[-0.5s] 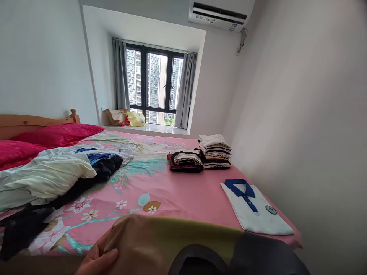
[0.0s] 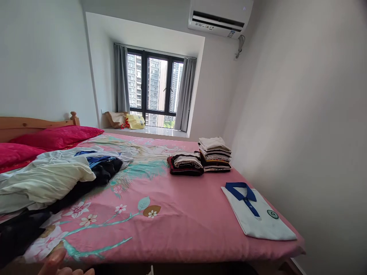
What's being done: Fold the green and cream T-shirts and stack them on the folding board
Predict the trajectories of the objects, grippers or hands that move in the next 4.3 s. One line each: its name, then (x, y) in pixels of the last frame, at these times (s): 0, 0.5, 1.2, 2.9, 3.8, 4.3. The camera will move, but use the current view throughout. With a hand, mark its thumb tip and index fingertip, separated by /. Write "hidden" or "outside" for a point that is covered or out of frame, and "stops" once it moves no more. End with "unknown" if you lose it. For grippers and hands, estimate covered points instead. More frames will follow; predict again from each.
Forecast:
olive green T-shirt with gray and tan sleeves: (184, 238) (176, 230) (179, 233) (184, 236) (194, 241) (198, 239)

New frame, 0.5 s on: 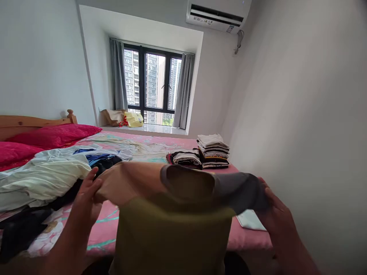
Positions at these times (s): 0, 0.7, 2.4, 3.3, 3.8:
olive green T-shirt with gray and tan sleeves: (175, 225) (178, 228) (183, 230) (192, 234) (196, 232)
left hand: (107, 178)/(101, 174) (126, 270)/(137, 250) (128, 246)/(125, 238) (101, 229)/(113, 213) (118, 148)/(123, 137)
right hand: (268, 191)/(258, 182) outside/(212, 264) outside/(258, 269) (301, 251)/(291, 233) (286, 162)/(279, 158)

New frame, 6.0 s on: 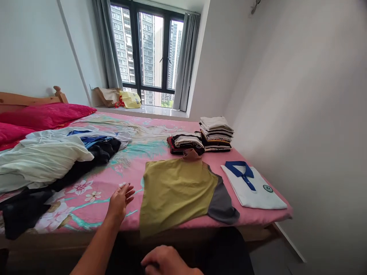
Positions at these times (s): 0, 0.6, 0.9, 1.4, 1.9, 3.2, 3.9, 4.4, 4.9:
left hand: (130, 184)/(130, 185) (148, 230)/(145, 228) (147, 234)/(142, 231) (151, 231)/(147, 230) (150, 233)/(147, 231) (147, 235)/(144, 232) (146, 238)/(142, 237) (146, 237)/(145, 242) (146, 223)/(146, 220)
right hand: (148, 271)/(143, 262) (239, 218)/(233, 205) (247, 215)/(243, 211) (240, 226)/(240, 223) (237, 225)/(238, 222) (238, 200)/(236, 199) (231, 190)/(231, 191) (219, 190)/(217, 186) (218, 191)/(218, 186)

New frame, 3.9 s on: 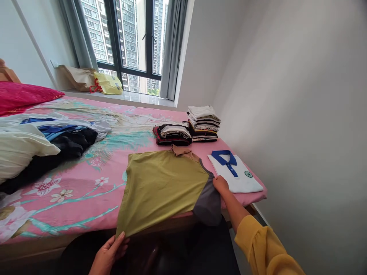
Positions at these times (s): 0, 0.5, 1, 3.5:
olive green T-shirt with gray and tan sleeves: (167, 186) (166, 188) (165, 187) (151, 190)
left hand: (127, 235)/(124, 235) (127, 235)/(127, 240) (126, 222)/(127, 217) unknown
right hand: (216, 178)/(216, 180) (204, 179)/(202, 175) (204, 181)/(203, 176) (136, 134)/(138, 134)

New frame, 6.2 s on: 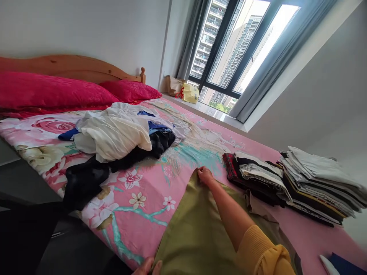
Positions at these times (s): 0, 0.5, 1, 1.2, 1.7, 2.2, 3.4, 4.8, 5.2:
olive green T-shirt with gray and tan sleeves: (209, 233) (203, 232) (222, 237) (221, 238) (221, 238) (220, 241) (225, 239) (229, 242) (233, 246)
right hand: (199, 170)/(200, 170) (197, 164)/(199, 162) (192, 218)/(190, 206) (225, 218)/(220, 214) (257, 222)/(250, 212) (235, 224)/(233, 207) (299, 257)/(291, 240) outside outside

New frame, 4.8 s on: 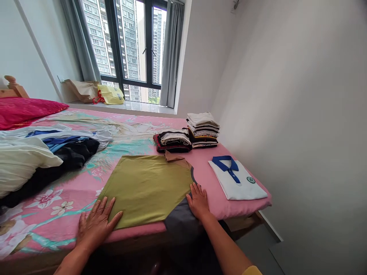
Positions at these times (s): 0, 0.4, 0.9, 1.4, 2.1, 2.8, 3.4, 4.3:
olive green T-shirt with gray and tan sleeves: (152, 189) (152, 189) (150, 190) (150, 190) (150, 191) (156, 196) (155, 195) (157, 198)
left hand: (119, 213)/(114, 198) (119, 213)/(113, 199) (101, 234)/(100, 219) (91, 238)/(93, 226) (190, 226)/(195, 218) (205, 236)/(209, 233) (93, 243)/(88, 248) (94, 238)/(88, 247)
right hand: (188, 195)/(191, 185) (195, 194)/(197, 187) (208, 191)/(207, 187) (206, 190)/(204, 192) (199, 184)/(202, 190) (207, 189)/(209, 194) (203, 228)/(205, 226) (199, 241)/(194, 240)

